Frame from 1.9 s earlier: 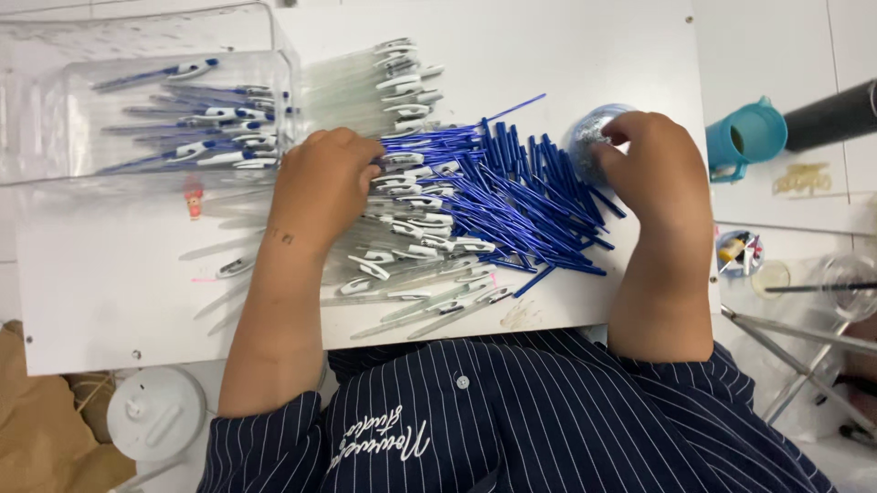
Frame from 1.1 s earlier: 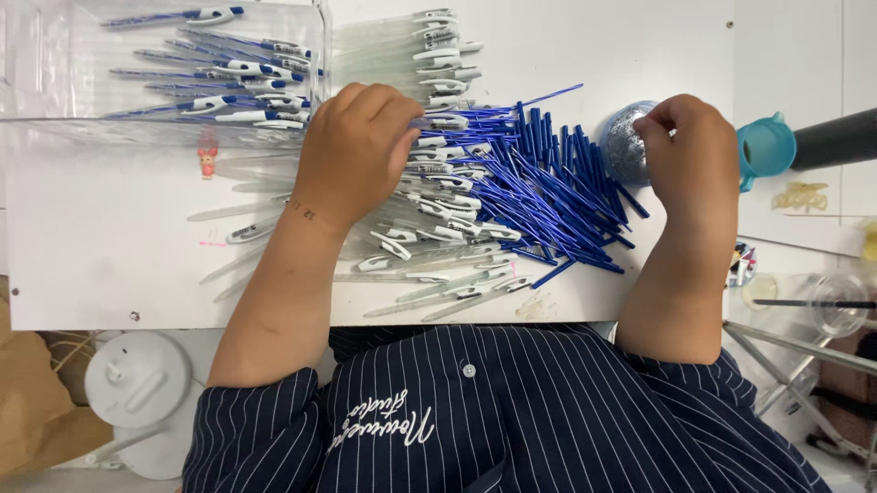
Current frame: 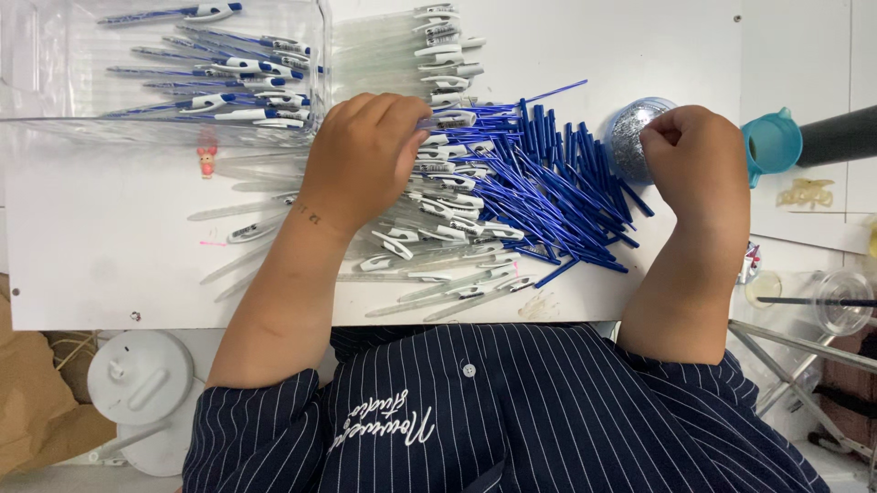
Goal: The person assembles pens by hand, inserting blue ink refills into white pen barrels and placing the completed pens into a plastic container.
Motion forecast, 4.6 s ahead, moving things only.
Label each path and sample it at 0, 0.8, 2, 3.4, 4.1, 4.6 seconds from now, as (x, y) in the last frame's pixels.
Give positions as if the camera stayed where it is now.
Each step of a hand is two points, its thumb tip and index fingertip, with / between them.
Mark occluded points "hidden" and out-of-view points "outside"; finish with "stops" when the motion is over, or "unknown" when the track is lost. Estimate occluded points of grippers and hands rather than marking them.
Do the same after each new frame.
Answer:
clear pen barrel with white clip: (430, 120) (434, 128) (454, 132) (444, 109) (467, 124) (474, 142)
thin blue ink refill: hidden hidden hidden (503, 167) (529, 141) (526, 151)
left hand: (417, 134)/(425, 121) (420, 141)/(427, 126) (444, 142)/(454, 123) (445, 124)/(440, 107) (453, 133)/(462, 118) (454, 140)/(469, 137)
right hand: (653, 134)/(644, 139) (650, 137)/(643, 136) (590, 129)/(583, 119) (523, 178)/(519, 167) (551, 142)/(548, 140) (545, 149)/(540, 146)

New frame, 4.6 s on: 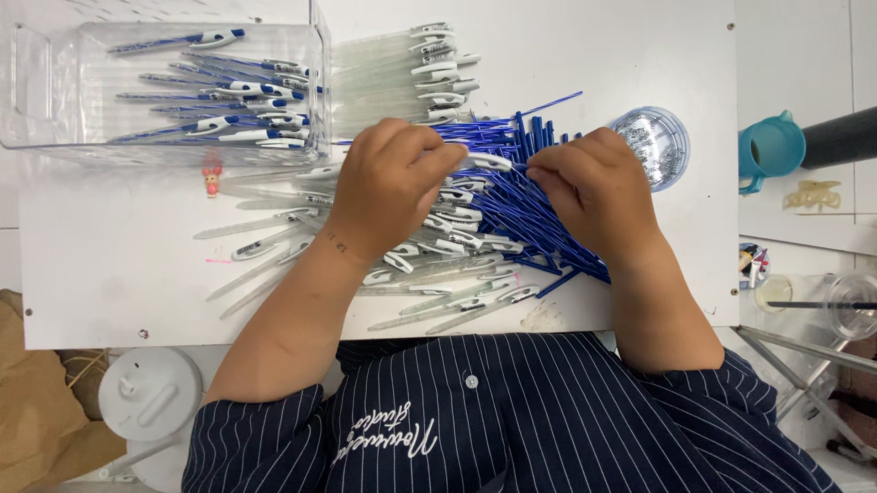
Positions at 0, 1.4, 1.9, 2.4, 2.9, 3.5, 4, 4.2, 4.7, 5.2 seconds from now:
clear pen barrel with white clip: (466, 159) (465, 148) (477, 171) (484, 180) (474, 168) (281, 57) (200, 76) stops
clear pen barrel with white clip: hidden hidden hidden hidden hidden hidden hidden hidden (425, 115) (463, 153)
dark blue pen plunger tube: hidden (545, 155) (522, 173) (517, 183) (523, 168) (327, 36) hidden hidden hidden hidden
left hand: (446, 157)/(460, 155) (451, 156)/(467, 139) (455, 170)/(475, 162) (470, 185)/(487, 173) (458, 174)/(481, 144) (249, 91)/(270, 47) (389, 143)/(433, 109) (384, 147)/(417, 114) (391, 126)/(415, 115) (427, 150)/(469, 140)
right hand: (537, 163)/(532, 161) (547, 159)/(549, 152) (520, 170)/(521, 166) (521, 179)/(506, 169) (531, 166)/(528, 158) (703, 95)/(683, 78) (664, 122)/(661, 136) (628, 147)/(643, 142) (645, 140)/(651, 131) (557, 154)/(546, 161)

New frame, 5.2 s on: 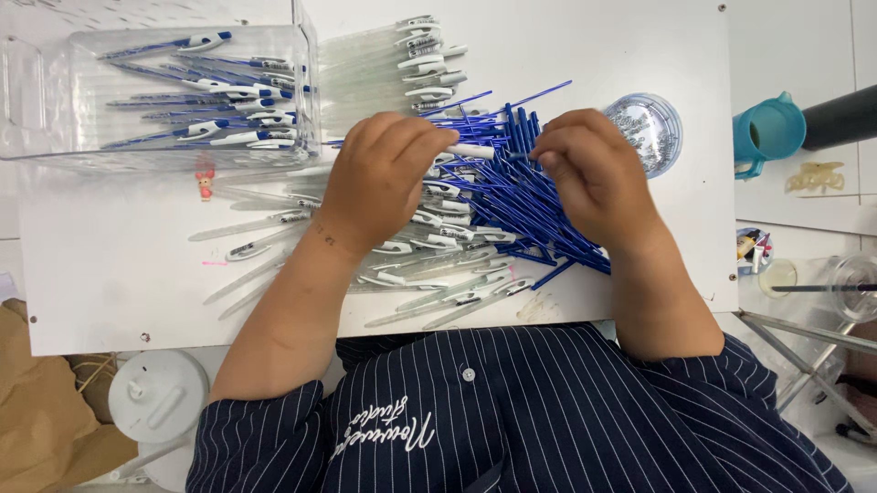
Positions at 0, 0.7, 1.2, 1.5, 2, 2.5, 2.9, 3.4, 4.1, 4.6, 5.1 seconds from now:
clear pen barrel with white clip: (449, 148) (465, 167) (415, 105) (425, 116) (432, 120) (427, 124) (430, 125) (433, 120) (437, 120) (439, 131) (446, 138)
thin blue ink refill: (540, 93) (540, 93) (540, 93) (542, 100) (534, 109) (528, 112) (523, 119) hidden hidden hidden hidden
left hand: (413, 147)/(455, 135) (435, 162)/(467, 154) (386, 131)/(409, 99) (397, 139)/(424, 110) (395, 143)/(430, 118) (383, 147)/(427, 117) (385, 146)/(429, 119) (399, 139)/(430, 112) (405, 145)/(433, 118) (405, 142)/(440, 120) (405, 146)/(444, 127)
right hand: (544, 146)/(533, 153) (506, 162)/(509, 162) (579, 111)/(563, 74) (570, 106)/(570, 102) (576, 102)/(570, 108) (585, 110)/(570, 112) (577, 108)/(564, 116) (567, 129)/(584, 60) (537, 141)/(543, 143) (539, 142)/(541, 144) (544, 133)/(543, 134)

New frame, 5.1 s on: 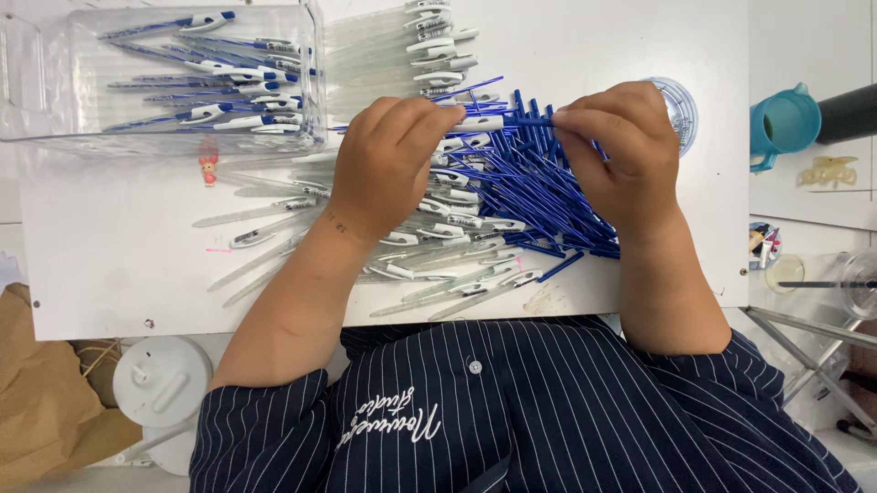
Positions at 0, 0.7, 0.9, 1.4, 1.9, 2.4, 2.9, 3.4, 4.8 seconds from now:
clear pen barrel with white clip: (458, 125) (462, 137) (466, 147) (465, 143) (459, 129) (236, 40) (239, 26) stops
clear pen barrel with white clip: hidden hidden hidden hidden hidden hidden hidden (428, 136) (469, 160)
dark blue pen plunger tube: (534, 122) (522, 135) (515, 146) (519, 141) (516, 119) hidden hidden hidden hidden
left hand: (416, 132)/(457, 112) (439, 143)/(469, 105) (453, 157)/(476, 108) (455, 151)/(474, 105) (451, 135)/(461, 100) (230, 84)/(229, 36) (430, 161)/(420, 155) (426, 149)/(418, 145) (465, 163)/(496, 138)
right hand: (560, 120)/(560, 121) (543, 130)/(535, 130) (526, 144)/(521, 142) (526, 139)/(521, 131) (511, 144)/(519, 107) (621, 92)/(618, 71) (639, 104)/(646, 99) (652, 103)/(650, 106) (520, 150)/(511, 142)

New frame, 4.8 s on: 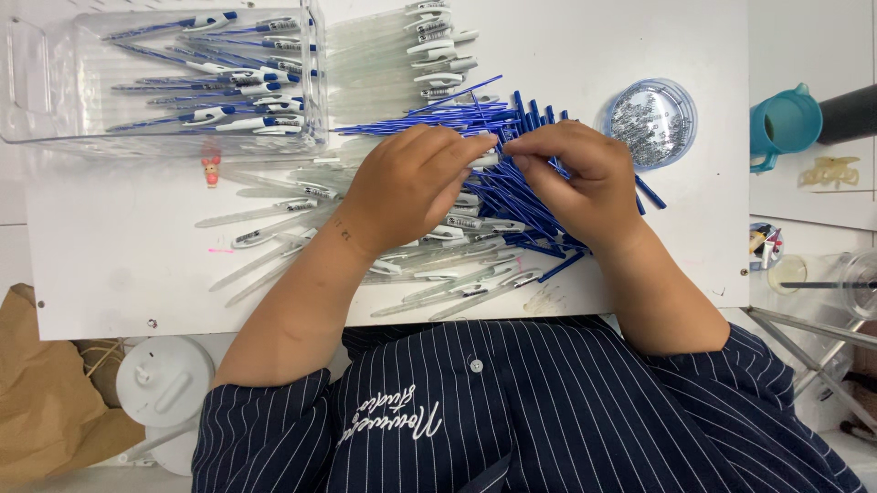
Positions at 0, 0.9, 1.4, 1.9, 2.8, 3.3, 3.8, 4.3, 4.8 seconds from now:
clear pen barrel with white clip: (469, 160) (456, 176) (449, 175) (432, 156) (458, 175) (463, 177) (458, 162) (452, 152) (452, 151)
left hand: (465, 164)/(495, 139) (466, 168)/(476, 163) (466, 168)/(477, 161) (435, 152)/(453, 140) (461, 170)/(476, 162) (459, 173)/(477, 165) (466, 167)/(473, 142) (458, 151)/(465, 133) (456, 152)/(464, 135)
right hand: (519, 150)/(510, 143) (502, 165)/(493, 155) (507, 163)/(501, 159) (654, 106)/(639, 106) (523, 163)/(520, 166) (509, 169)/(504, 165) (510, 159)/(509, 144) (520, 161)/(516, 155) (543, 143)/(541, 145)

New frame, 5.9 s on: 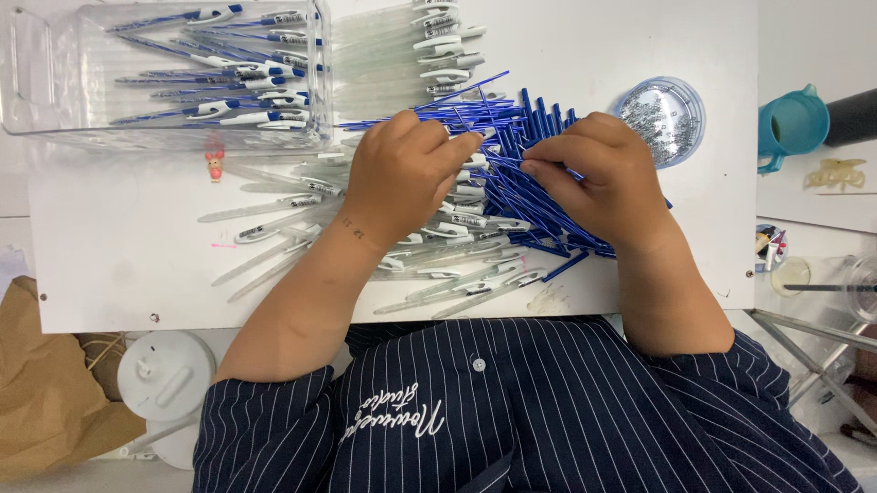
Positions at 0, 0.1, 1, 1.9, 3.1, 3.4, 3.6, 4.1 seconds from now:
clear pen barrel with white clip: (463, 160) (464, 160) (434, 138) (466, 131) (473, 140) (474, 142) (472, 139) (482, 156)
dark blue pen plunger tube: hidden hidden hidden (558, 130) (565, 135) (550, 130) (552, 129) (524, 153)
left hand: (453, 154)/(472, 143) (452, 151)/(471, 143) (464, 141)/(449, 98) (461, 144)/(467, 129) (467, 155)/(477, 132) (466, 154)/(482, 128) (465, 152)/(479, 125) (471, 165)/(490, 141)
right hand: (526, 152)/(527, 152) (527, 156)/(524, 156) (543, 132)/(553, 119) (551, 133)/(551, 136) (554, 141)/(566, 126) (558, 132)/(552, 119) (560, 130)/(557, 118) (533, 139)/(516, 169)

